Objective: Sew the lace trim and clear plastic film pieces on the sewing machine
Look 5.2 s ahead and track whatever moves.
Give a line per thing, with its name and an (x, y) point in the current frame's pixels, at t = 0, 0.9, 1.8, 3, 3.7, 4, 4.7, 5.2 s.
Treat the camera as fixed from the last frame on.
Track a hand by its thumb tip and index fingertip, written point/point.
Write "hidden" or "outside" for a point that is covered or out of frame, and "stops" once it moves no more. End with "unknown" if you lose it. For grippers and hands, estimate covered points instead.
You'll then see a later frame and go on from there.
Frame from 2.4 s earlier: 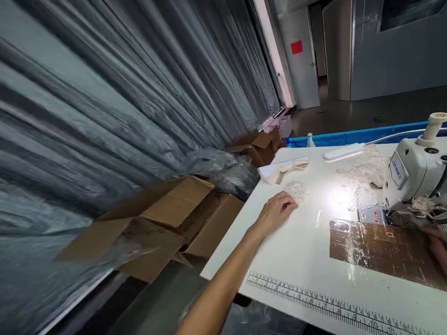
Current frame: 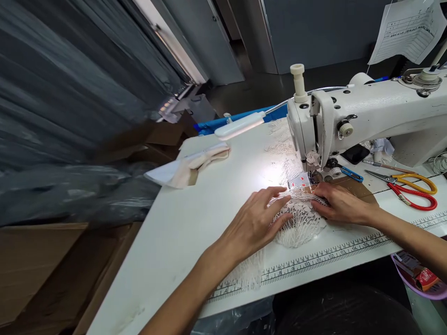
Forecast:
white lace piece: (299, 220) (304, 205) (306, 203) (309, 204) (306, 205) (307, 204) (303, 192) (303, 190)
left hand: (289, 214)/(292, 200) (310, 204)/(313, 195) (308, 198)/(312, 200) (310, 202)/(313, 202) (311, 201)/(310, 194) (310, 201)/(312, 194) (309, 196)/(313, 189) (307, 193)/(312, 187)
right hand: (312, 203)/(312, 205) (320, 198)/(313, 196) (321, 194)/(310, 190) (325, 199)/(311, 197) (324, 204)/(311, 205) (324, 204)/(311, 205) (321, 200)/(310, 200) (322, 200)/(311, 198)

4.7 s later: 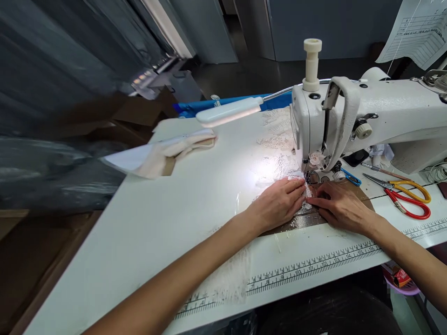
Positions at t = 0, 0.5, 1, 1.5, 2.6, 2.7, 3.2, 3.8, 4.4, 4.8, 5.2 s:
white lace piece: (299, 194) (299, 191) (297, 188) (297, 186) (296, 183) (297, 182) (298, 179) (302, 180) (298, 180) (295, 182) (294, 183)
left hand: (306, 198)/(310, 191) (303, 195)/(309, 188) (304, 194)/(309, 187) (304, 194)/(308, 188) (303, 184)/(303, 179) (301, 182)/(302, 176) (306, 191)/(307, 190) (307, 186)/(307, 189) (307, 193)/(307, 192) (305, 196)/(307, 196) (299, 201)/(301, 204)
right hand: (317, 204)/(306, 202) (318, 203)/(306, 200) (319, 200)/(303, 198) (320, 200)/(304, 199) (318, 195)/(306, 188) (323, 190)/(310, 187) (329, 186)/(320, 188) (328, 188)/(317, 184) (320, 195)/(308, 188) (322, 197)/(307, 193) (345, 173)/(336, 166)

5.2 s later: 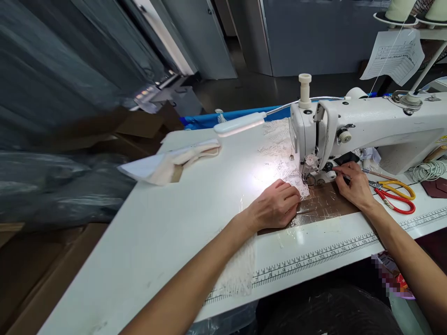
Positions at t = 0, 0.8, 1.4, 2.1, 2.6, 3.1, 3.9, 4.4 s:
white lace piece: (292, 184) (292, 177) (288, 174) (288, 174) (290, 188) (294, 193) (295, 186) (294, 179)
left hand: (297, 200)/(299, 204) (305, 186)/(299, 180) (302, 184)/(296, 177) (300, 183)/(296, 174) (289, 175)/(291, 177) (294, 180)/(296, 183) (302, 185)/(302, 189) (303, 188)/(302, 192)
right hand: (337, 175)/(330, 169) (319, 194)/(321, 194) (304, 182)/(309, 185) (305, 181)/(309, 186) (326, 175)/(333, 183) (325, 177)/(323, 180) (320, 181)/(321, 187) (315, 186)/(312, 189)

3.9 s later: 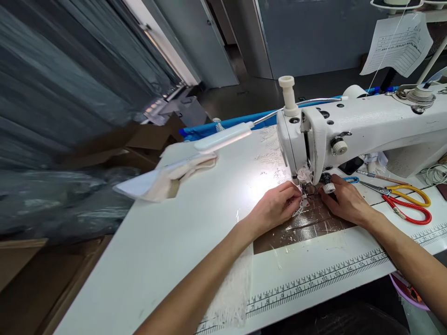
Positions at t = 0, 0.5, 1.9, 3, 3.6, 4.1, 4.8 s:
white lace piece: (293, 197) (292, 190) (287, 188) (285, 181) (284, 177) (276, 175) (263, 171)
left hand: (301, 196)/(302, 200) (303, 200)/(302, 203) (301, 209)/(302, 210) (300, 207)/(300, 201) (295, 195)/(300, 194) unknown
right hand: (321, 190)/(323, 196) (316, 196)/(314, 199) (315, 206)/(304, 204) (313, 195)/(311, 200) (324, 190)/(321, 192) (323, 195)/(319, 194) (320, 198)/(317, 193)

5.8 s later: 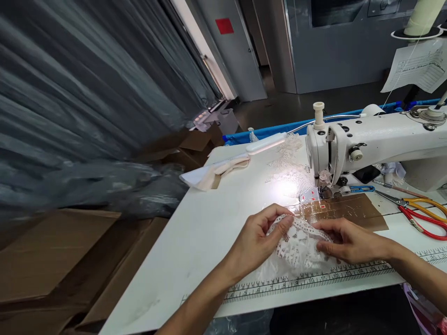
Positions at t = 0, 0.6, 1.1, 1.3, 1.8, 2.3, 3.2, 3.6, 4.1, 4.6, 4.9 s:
white lace piece: (300, 247) (309, 226) (311, 225) (310, 225) (308, 227) (305, 213) (306, 206) stops
left hand: (292, 216)/(294, 221) (311, 209)/(316, 210) (317, 208)/(316, 212) (317, 209)/(316, 209) (309, 200)/(308, 209) (312, 195)/(311, 188) (317, 220)/(317, 227) (321, 224)/(320, 223) (315, 219)/(316, 224) (316, 222)/(320, 226) (315, 222)/(317, 226)
right hand: (314, 246)/(303, 242) (334, 200)/(327, 199) (326, 204)/(321, 202) (315, 218)/(313, 217) (314, 222)/(319, 228) (329, 204)/(328, 206) (333, 226)/(322, 223) (333, 220)/(322, 218) (328, 209)/(318, 204) (329, 209)/(319, 204) (334, 206)/(321, 203)

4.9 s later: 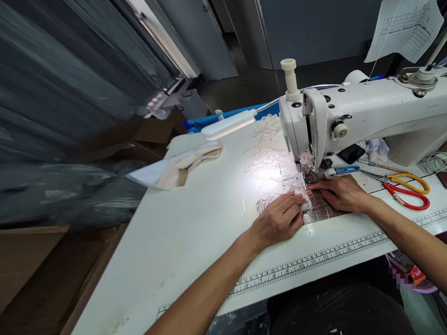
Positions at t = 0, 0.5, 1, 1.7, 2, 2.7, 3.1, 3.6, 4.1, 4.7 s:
left hand: (301, 210)/(303, 214) (302, 207)/(305, 191) (299, 206)/(302, 207) (293, 202)/(294, 204) (296, 204)/(299, 208) (298, 207)/(302, 208) (299, 209)/(303, 209) (303, 210)/(306, 211) stops
right hand: (321, 191)/(306, 189) (318, 197)/(304, 196) (322, 198)/(307, 200) (320, 207)/(304, 211) (320, 209)/(305, 212) (319, 209)/(306, 213) (322, 201)/(306, 201) (320, 203)/(306, 203) (321, 197)/(305, 195) (319, 208)/(304, 210)

